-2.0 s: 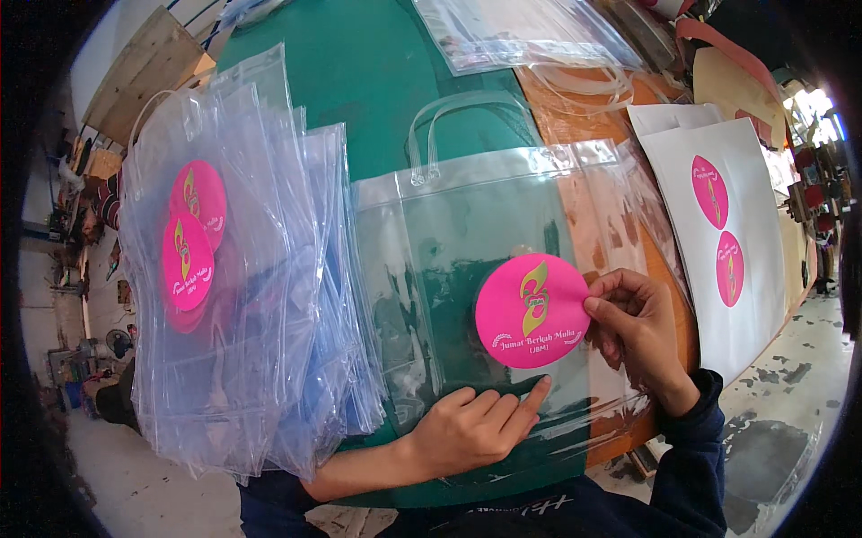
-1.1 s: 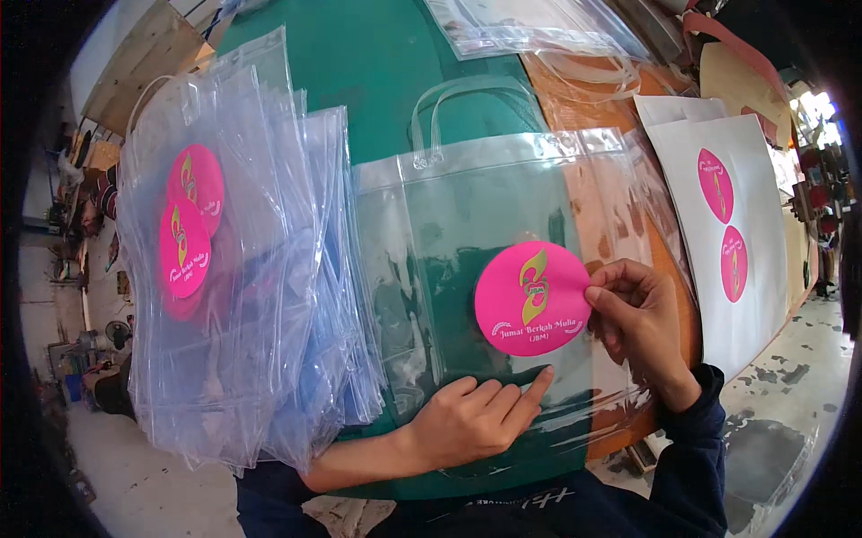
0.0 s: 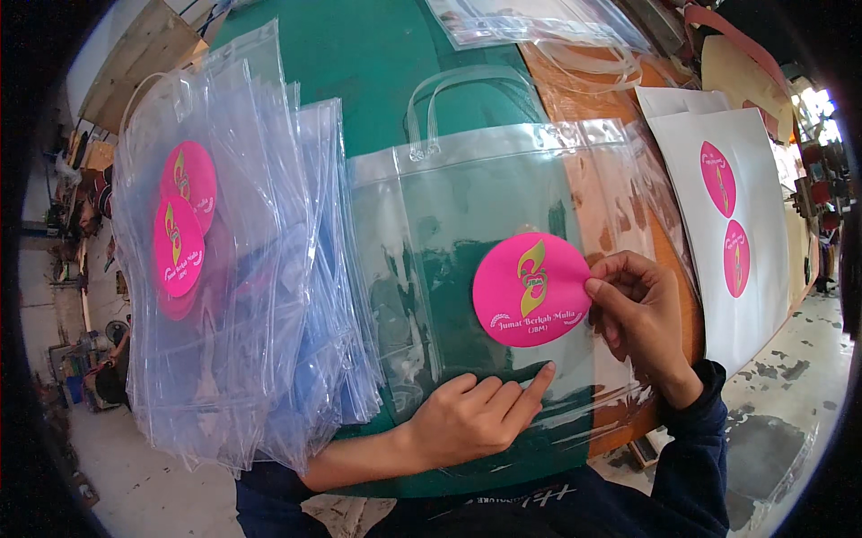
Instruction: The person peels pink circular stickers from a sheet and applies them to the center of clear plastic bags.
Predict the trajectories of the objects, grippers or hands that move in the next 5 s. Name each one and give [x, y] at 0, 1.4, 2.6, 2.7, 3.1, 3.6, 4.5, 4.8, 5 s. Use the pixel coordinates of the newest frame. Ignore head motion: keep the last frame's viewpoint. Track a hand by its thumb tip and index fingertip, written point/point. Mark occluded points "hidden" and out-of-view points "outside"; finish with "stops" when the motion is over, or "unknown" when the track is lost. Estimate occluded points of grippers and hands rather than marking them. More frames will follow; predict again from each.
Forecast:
pink circular sticker: [532, 289] [537, 296] [538, 290] [539, 292] [539, 292] [573, 257] [566, 262] stops
left hand: [524, 400]/[545, 367] [522, 398]/[544, 368] [545, 431]/[558, 418] [545, 432]/[558, 418] [545, 431]/[561, 416] [539, 463]/[586, 404] unknown
right hand: [590, 280]/[589, 277] [594, 282]/[594, 279] [598, 279]/[601, 279] [598, 279]/[601, 278] [598, 279]/[602, 277] [626, 252]/[625, 251] stops

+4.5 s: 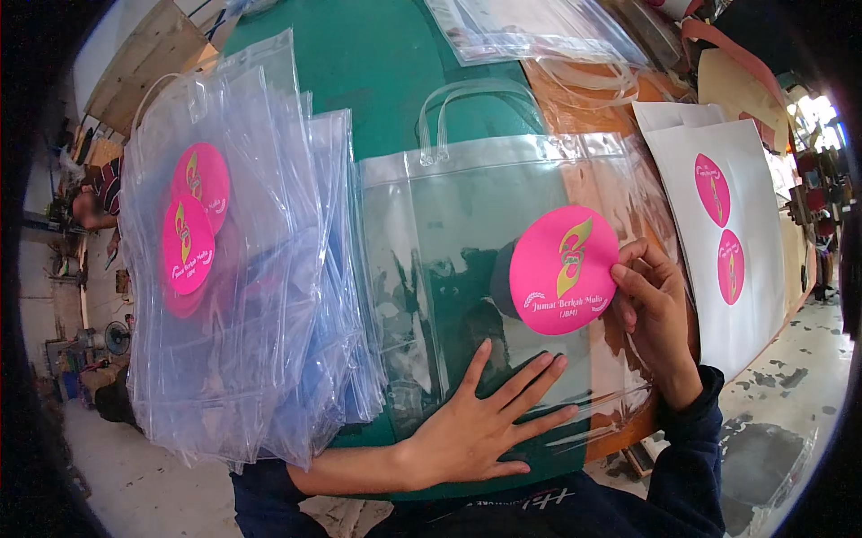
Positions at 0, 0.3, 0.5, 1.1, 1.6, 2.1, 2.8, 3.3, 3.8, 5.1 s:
pink circular sticker: [564, 270] [562, 272] [563, 272] [559, 279] [546, 286] [540, 291] [533, 298] stops
right hand: [618, 260]/[618, 262] [616, 262]/[618, 263] [616, 262]/[618, 262] [613, 269]/[616, 268] [602, 277]/[604, 277] [596, 279]/[600, 277] [592, 282]/[595, 281] [589, 282]/[592, 280] stops

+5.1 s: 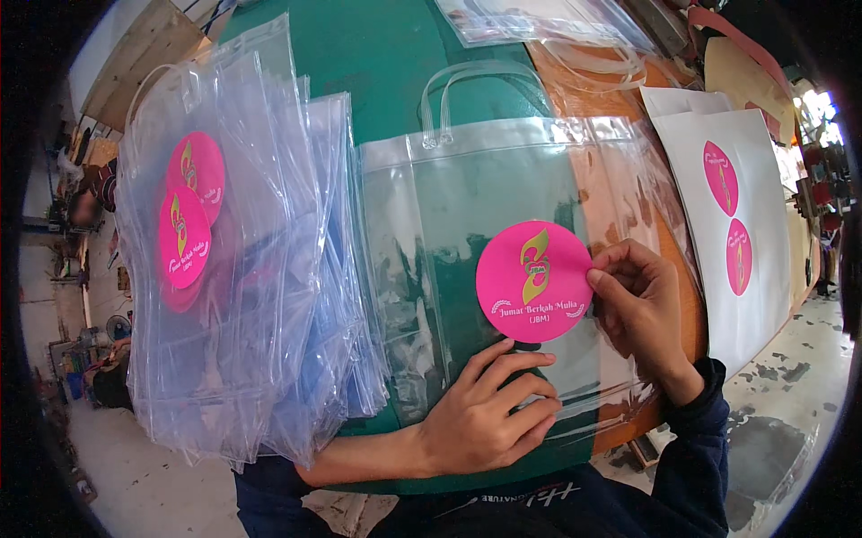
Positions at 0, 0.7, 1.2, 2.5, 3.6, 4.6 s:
left hand: [543, 416]/[551, 407] [542, 417]/[549, 407] [543, 420]/[552, 409] [456, 308]/[494, 253] [476, 310]/[486, 273] [481, 330]/[491, 255]

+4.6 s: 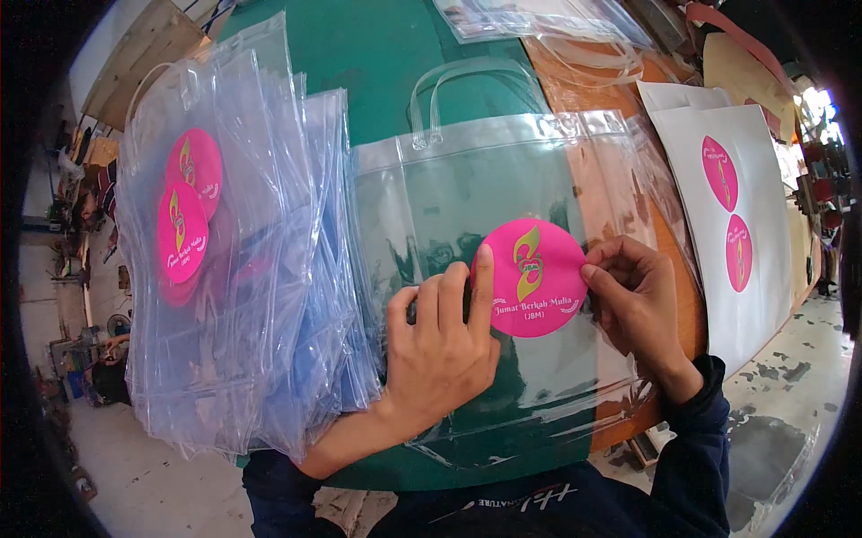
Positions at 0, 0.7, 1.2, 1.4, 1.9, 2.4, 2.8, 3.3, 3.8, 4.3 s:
left hand: [476, 325]/[485, 249] [485, 332]/[513, 260] [483, 329]/[502, 269] [500, 345]/[522, 304] [518, 341]/[510, 285] [509, 333]/[505, 276] [533, 377]/[542, 324] [537, 374]/[536, 306] [511, 339]/[478, 285] [517, 385]/[504, 329]

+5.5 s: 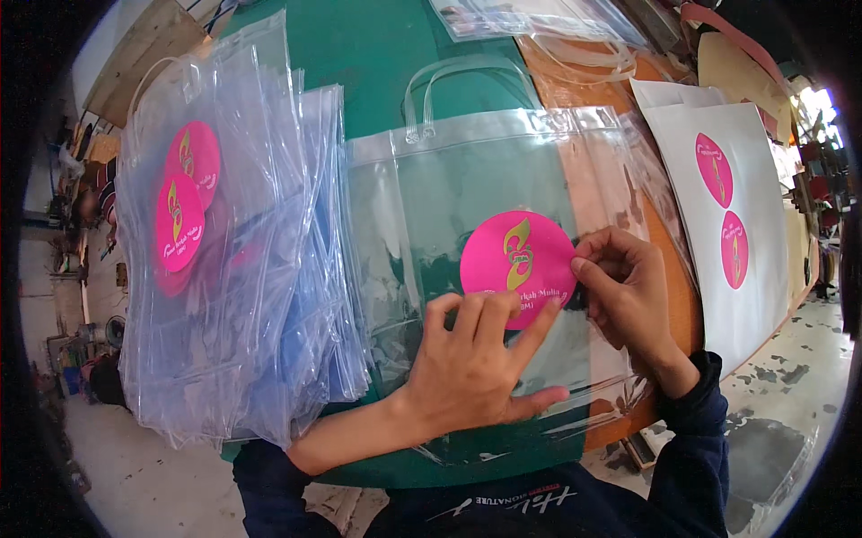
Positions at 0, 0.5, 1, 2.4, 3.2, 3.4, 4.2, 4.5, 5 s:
left hand: [563, 388]/[552, 297] [519, 306]/[495, 223] [518, 310]/[500, 231] [524, 309]/[512, 231] [527, 318]/[539, 286] [528, 315]/[538, 281] [527, 297]/[517, 213] [527, 299]/[531, 216] [531, 298]/[531, 223]

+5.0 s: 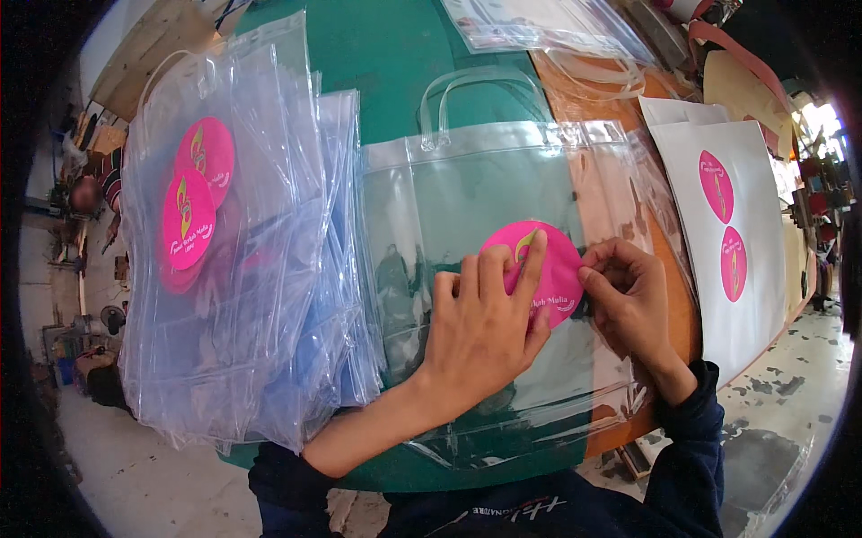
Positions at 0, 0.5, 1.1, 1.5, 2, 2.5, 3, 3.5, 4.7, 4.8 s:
left hand: [538, 306]/[541, 234] [538, 299]/[533, 217] [535, 317]/[544, 251] [552, 350]/[561, 291] [570, 359]/[571, 302] [565, 341]/[555, 272] [574, 354]/[581, 283] [567, 342]/[567, 272] [561, 336]/[569, 271] [557, 332]/[564, 267]

